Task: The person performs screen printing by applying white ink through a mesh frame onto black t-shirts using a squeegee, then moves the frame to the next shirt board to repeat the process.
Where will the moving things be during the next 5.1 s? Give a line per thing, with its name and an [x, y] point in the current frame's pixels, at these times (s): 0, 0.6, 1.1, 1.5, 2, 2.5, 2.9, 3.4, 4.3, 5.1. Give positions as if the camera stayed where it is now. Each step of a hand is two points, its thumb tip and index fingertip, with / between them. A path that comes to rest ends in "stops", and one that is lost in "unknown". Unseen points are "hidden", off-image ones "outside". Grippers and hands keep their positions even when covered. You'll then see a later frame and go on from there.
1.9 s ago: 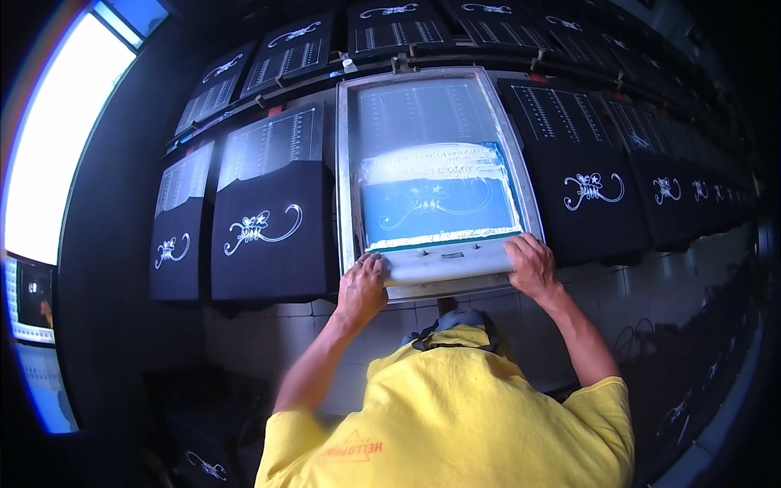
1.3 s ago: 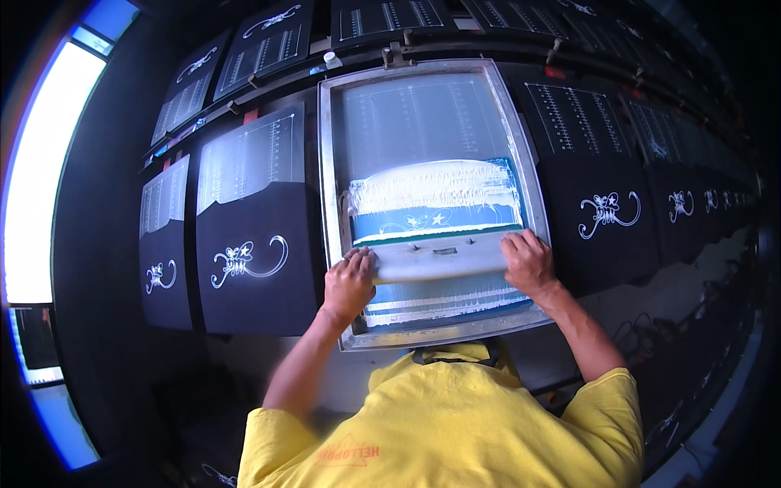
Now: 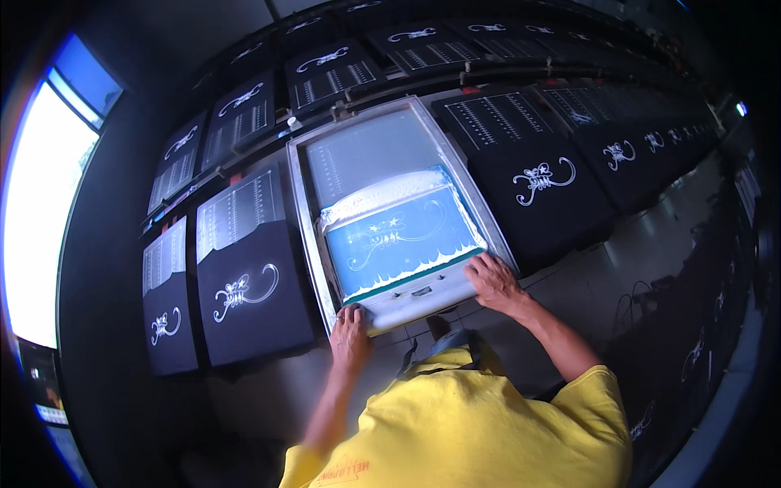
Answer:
aluminium screen printing frame: [388, 205] [388, 208] [389, 206] [391, 209] [381, 204] [277, 252] [257, 261] [250, 260] [277, 253] [277, 253]
metal squeegee with green blade: [419, 295] [291, 349] stops
left hand: [361, 333]/[361, 311] [324, 318]/[322, 309] [325, 313]/[325, 309] [323, 306]/[327, 309] [304, 312]/[310, 312] [224, 345]/[230, 344] [210, 337]/[217, 337] [207, 335]/[214, 336] [177, 326]/[169, 323] [177, 331]/[170, 325]
right hand: [478, 287]/[472, 273] [494, 241]/[498, 231] [507, 232]/[506, 234] [507, 227]/[510, 232] [517, 229]/[517, 236] [400, 274]/[404, 287] [347, 279]/[354, 292] [337, 281]/[344, 296] [343, 279]/[353, 288] [346, 279]/[356, 287]

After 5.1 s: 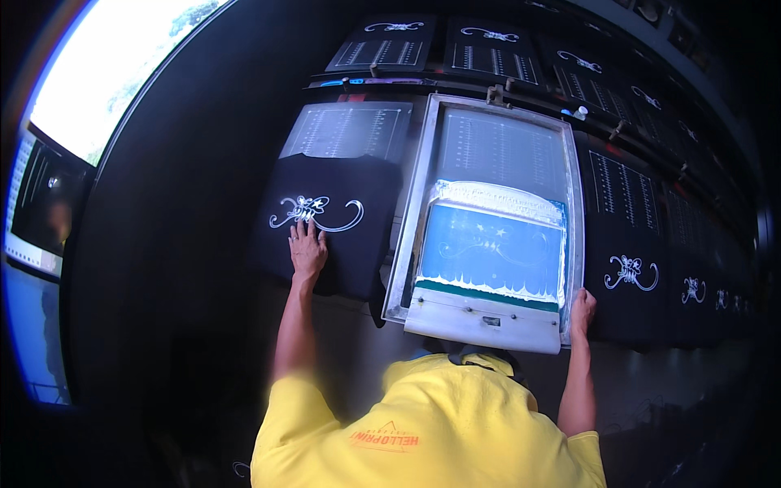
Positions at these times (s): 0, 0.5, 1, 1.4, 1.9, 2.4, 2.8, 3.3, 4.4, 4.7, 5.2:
aluminium screen printing frame: [495, 213] [507, 217] [512, 218] [523, 224] stops
metal squeegee with green blade: [484, 320] [484, 320] [484, 320] [484, 320] [500, 319] [509, 304] [505, 326] [516, 237] [516, 327] [519, 331] [523, 337]
left hand: [324, 233]/[313, 220] [394, 287]/[393, 285] [392, 289]/[391, 291] [403, 293]/[397, 286] [434, 342]/[453, 314] [444, 309]/[454, 296] [441, 324]/[453, 305] [453, 229]/[461, 219] [444, 335]/[461, 312] [454, 347]/[463, 312] [408, 290]/[407, 297]
right hand: [583, 289]/[578, 297] [585, 300]/[582, 300] [589, 300]/[584, 305] [595, 298]/[596, 293] [566, 352]/[567, 323] [579, 330]/[581, 321] [576, 334]/[574, 322] [580, 251]/[578, 244] [559, 347]/[570, 328] [554, 345]/[571, 324] [592, 295]/[587, 297]

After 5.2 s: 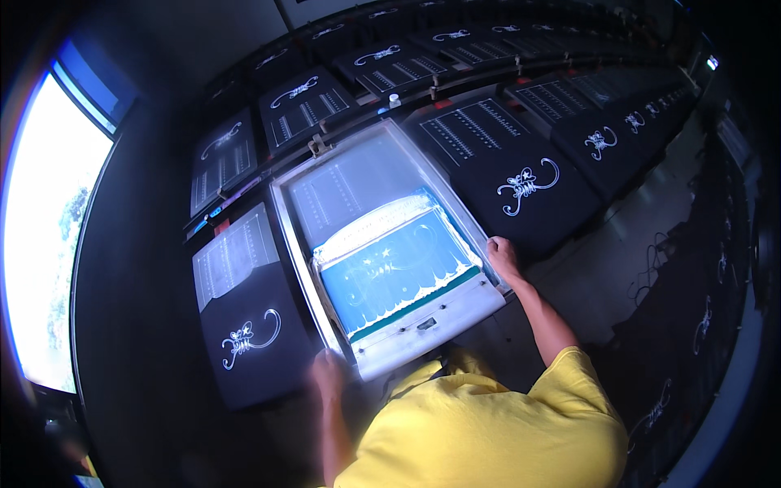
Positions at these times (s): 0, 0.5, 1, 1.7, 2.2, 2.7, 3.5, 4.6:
aluminium screen printing frame: [379, 239] [380, 240] [375, 241] [365, 243] [364, 241] [364, 242] [372, 237] [373, 251]
left hand: [329, 350]/[335, 354] [327, 354]/[331, 354] [322, 356]/[324, 355] [308, 357]/[307, 360] [314, 359]/[315, 360] [316, 359]/[318, 360] [301, 365]/[312, 376] [424, 355]/[435, 352]
right hand: [489, 239]/[489, 242] [498, 237]/[501, 248] [495, 239]/[500, 254] [474, 239]/[479, 253] [476, 242]/[478, 255] [475, 241]/[475, 252] [471, 246]/[466, 241] [453, 316]/[434, 304]

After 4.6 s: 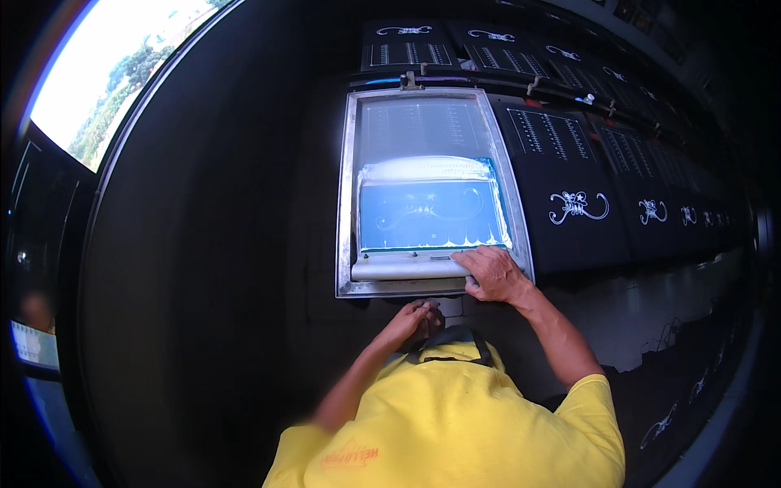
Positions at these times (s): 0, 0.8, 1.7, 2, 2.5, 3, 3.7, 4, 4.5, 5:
metal squeegee with green blade: [433, 262] [431, 206] [431, 212] [433, 264] [434, 265] [432, 264] [440, 261] [439, 259] [437, 257] [431, 185]
left hand: [427, 303]/[438, 308] [427, 293]/[433, 306] [426, 292]/[432, 305] [425, 291]/[429, 304] [426, 293]/[427, 303] [425, 293]/[429, 302] [376, 279]/[379, 267] [370, 272]/[375, 258] [371, 257]/[376, 244] [366, 192]/[373, 184]
right hand: [471, 280]/[458, 257] [456, 212]/[450, 202] [460, 219]/[455, 209] [465, 268]/[459, 259] [467, 268]/[461, 262] [465, 267]/[459, 261] [505, 267]/[498, 254] [506, 262]/[500, 252] [502, 252]/[495, 239] [491, 181]/[488, 176]

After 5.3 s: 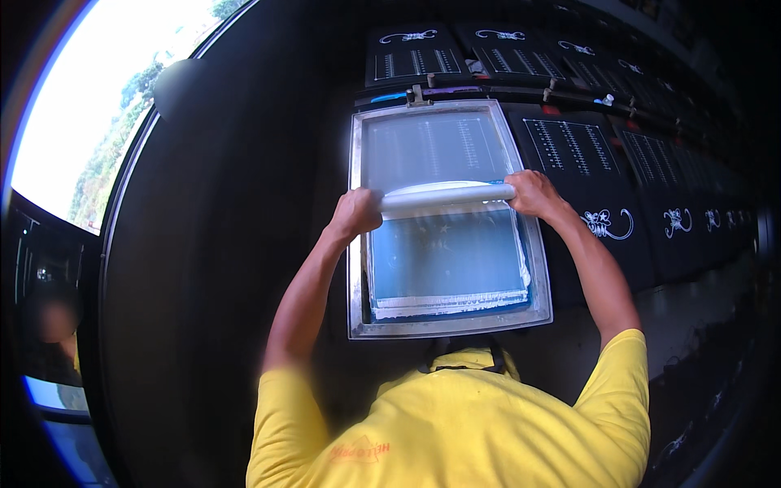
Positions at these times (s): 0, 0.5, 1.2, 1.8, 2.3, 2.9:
metal squeegee with green blade: [444, 199] [465, 299] [405, 304] stops
dark-framed sliding window pane: [51, 305] [51, 305] [51, 305] [51, 305] [73, 328] [103, 394]
left hand: [372, 214]/[379, 207] [394, 318]/[397, 301] [225, 389]/[210, 378] [199, 453]/[183, 447] [218, 444]/[203, 441] [212, 468]/[192, 461]
right hand: [516, 196]/[512, 192] [531, 303]/[524, 291] [475, 278]/[477, 263] [166, 202]/[167, 194] [115, 205]/[122, 219] [109, 269]/[111, 262]

